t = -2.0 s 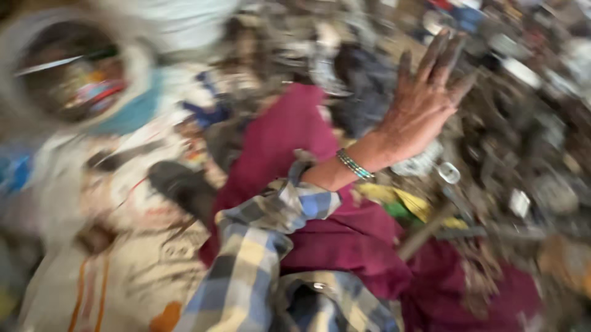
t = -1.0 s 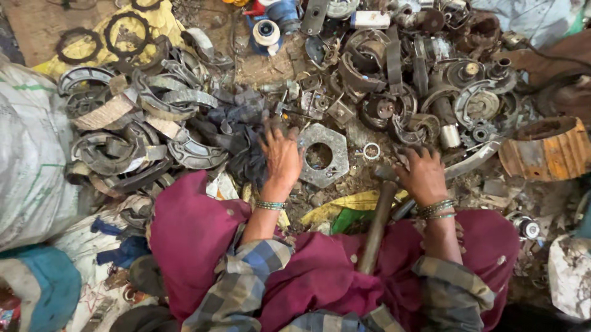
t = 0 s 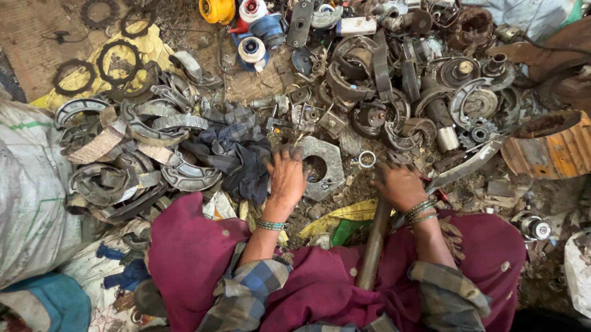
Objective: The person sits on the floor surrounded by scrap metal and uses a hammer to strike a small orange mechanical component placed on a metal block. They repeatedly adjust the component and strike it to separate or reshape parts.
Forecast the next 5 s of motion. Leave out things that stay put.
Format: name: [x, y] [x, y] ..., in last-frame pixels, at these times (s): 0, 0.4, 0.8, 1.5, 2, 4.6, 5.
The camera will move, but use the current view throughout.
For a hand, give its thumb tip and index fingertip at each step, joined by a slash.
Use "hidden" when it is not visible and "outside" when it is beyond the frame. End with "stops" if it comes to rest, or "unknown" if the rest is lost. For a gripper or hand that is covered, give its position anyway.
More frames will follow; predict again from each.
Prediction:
left hand: [309, 172]/[300, 149] [314, 173]/[304, 150] [316, 175]/[306, 150] [321, 179]/[313, 154] [323, 180]/[314, 156] unknown
right hand: [373, 183]/[381, 165] [375, 184]/[382, 162] [377, 185]/[382, 163] [375, 183]/[377, 165] [377, 185]/[377, 171] [355, 175]/[356, 154] [357, 178]/[359, 157]

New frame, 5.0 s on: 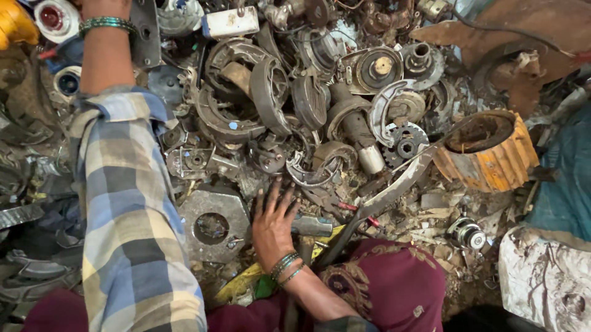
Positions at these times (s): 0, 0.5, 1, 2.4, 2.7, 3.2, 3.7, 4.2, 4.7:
hammer with wooden handle: [303, 263] [303, 263] [303, 263] [303, 263] [303, 263] [314, 270] [325, 256] [322, 288] outside
small orange and metal component: hidden hidden hidden [234, 288] [237, 285] [237, 271] [237, 268] [245, 256] [250, 253]
right hand: [264, 216]/[264, 189] [268, 218]/[266, 190] [269, 215]/[270, 189] [262, 286]/[254, 278] [261, 292]/[255, 271] [299, 314]/[313, 284] [304, 293]/[309, 277] outside outside

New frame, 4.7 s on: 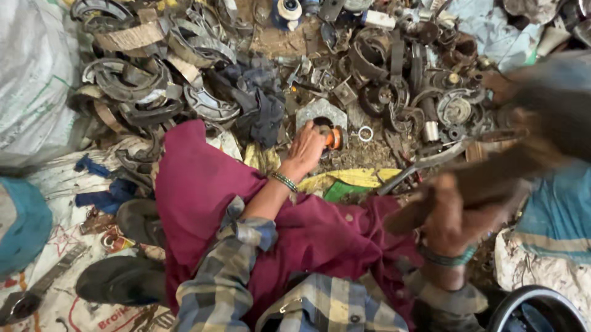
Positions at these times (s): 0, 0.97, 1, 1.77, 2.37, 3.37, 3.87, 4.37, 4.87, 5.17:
hammer with wooden handle: [503, 166] [375, 166] [385, 164] [453, 154] [397, 167] [362, 196] [363, 197] stops
small orange and metal component: [331, 138] [331, 135] [331, 134] [326, 136] [331, 135] [325, 132] [323, 132] [317, 144] stops
left hand: [321, 142]/[320, 140] [320, 139]/[323, 134] [319, 140]/[321, 135] [319, 138]/[321, 131] [319, 137]/[324, 128] [309, 120]/[318, 132] [306, 124]/[313, 139] [317, 127]/[302, 147] [316, 126]/[304, 146] [311, 123]/[308, 138]
right hand: [439, 183]/[483, 166] [362, 177]/[377, 169] [369, 175]/[385, 168] [417, 174]/[435, 181] [376, 181]/[408, 168] [362, 187]/[358, 188] stops

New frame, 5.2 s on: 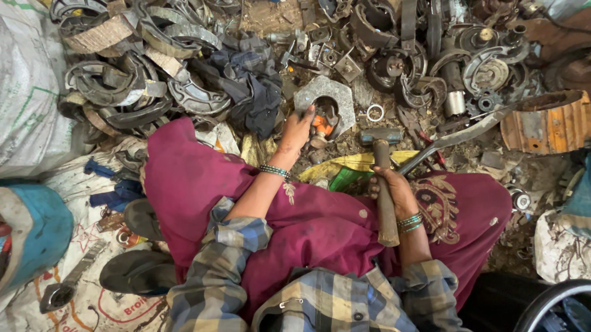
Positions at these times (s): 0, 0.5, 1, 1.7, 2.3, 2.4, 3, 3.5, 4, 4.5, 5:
hammer with wooden handle: [384, 179] [384, 180] [383, 179] [382, 179] [379, 161] [391, 152] [463, 130] [409, 141] [373, 151] [506, 142] [513, 130]
small orange and metal component: [323, 124] [324, 125] [326, 124] [329, 116] stops
left hand: [314, 104]/[313, 120] [321, 114]/[308, 108] [327, 121]/[315, 113] [307, 124]/[306, 113] [320, 126]/[310, 115] [318, 127]/[310, 116] [314, 119]/[314, 119] [315, 116]/[317, 117] [314, 104]/[319, 101] [313, 118]/[315, 117] [313, 115]/[314, 117]
right hand: [379, 168]/[374, 170] [378, 168]/[373, 169] [378, 168]/[373, 168] [378, 170]/[371, 168] [363, 180]/[384, 157] [370, 177]/[402, 149] [402, 164]/[444, 148] [388, 161]/[412, 146] [359, 159]/[382, 137] [434, 148]/[482, 123] [464, 155]/[497, 141]

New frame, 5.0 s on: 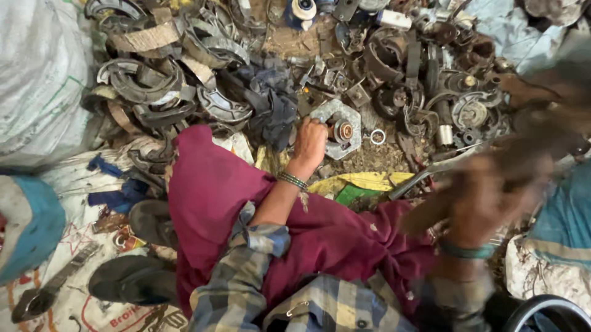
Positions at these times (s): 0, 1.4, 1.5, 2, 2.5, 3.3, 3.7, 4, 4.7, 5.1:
hammer with wooden handle: [513, 152] [435, 160] [528, 156] [367, 158] [530, 182] [482, 149] [379, 170] [390, 186] [396, 186] [396, 186]
small orange and metal component: [341, 131] [342, 128] [342, 128] [342, 128] [342, 128] [342, 128] [342, 128] [346, 127] [356, 110] [371, 136]
left hand: [322, 132]/[322, 133] [312, 110]/[306, 95] [313, 108]/[307, 94] [311, 102]/[300, 90] [312, 99]/[303, 87] [303, 95]/[293, 86] [310, 115]/[304, 108] [346, 146]/[342, 114] [346, 103]/[345, 103] [360, 125]/[345, 137]
right hand: [473, 170]/[497, 162] [420, 176]/[422, 178] [477, 183]/[485, 174] [356, 169]/[375, 153] [489, 183]/[526, 161] [430, 164]/[452, 152] [373, 175]/[380, 169] [379, 179]/[385, 185] [375, 156]/[382, 140] [368, 156]/[374, 140]

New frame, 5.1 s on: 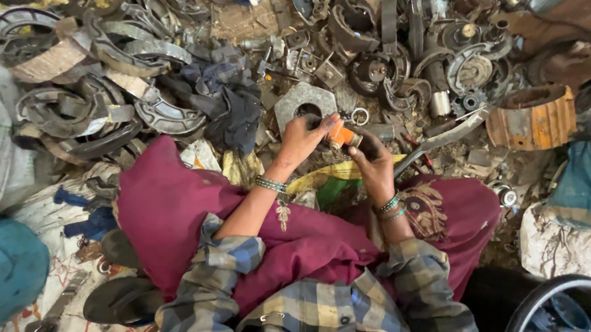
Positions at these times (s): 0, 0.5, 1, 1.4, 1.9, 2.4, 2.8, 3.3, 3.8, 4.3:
small orange and metal component: [342, 135] [344, 135] [343, 144] [340, 152] [346, 144] [349, 143] [347, 143] [351, 137] [348, 140] [350, 165]
small round brass-capped piece: hidden hidden hidden hidden hidden hidden hidden [140, 175] [231, 195] [317, 193]
left hand: [334, 118]/[323, 128] [333, 122]/[314, 140] [287, 119]/[270, 120] [122, 160]/[117, 160] [210, 195]/[212, 190] [235, 184]/[233, 176] [191, 168]/[187, 162] [145, 184]/[137, 171] [241, 209]/[218, 182] [313, 208]/[307, 182]
right hand: [349, 149]/[355, 128] [361, 142]/[355, 134] [358, 141]/[359, 136] [353, 151]/[352, 138] [355, 141]/[357, 126] [354, 140]/[356, 121] [355, 140]/[357, 118] [361, 139]/[364, 121] [354, 145]/[359, 127] [364, 170]/[358, 156]

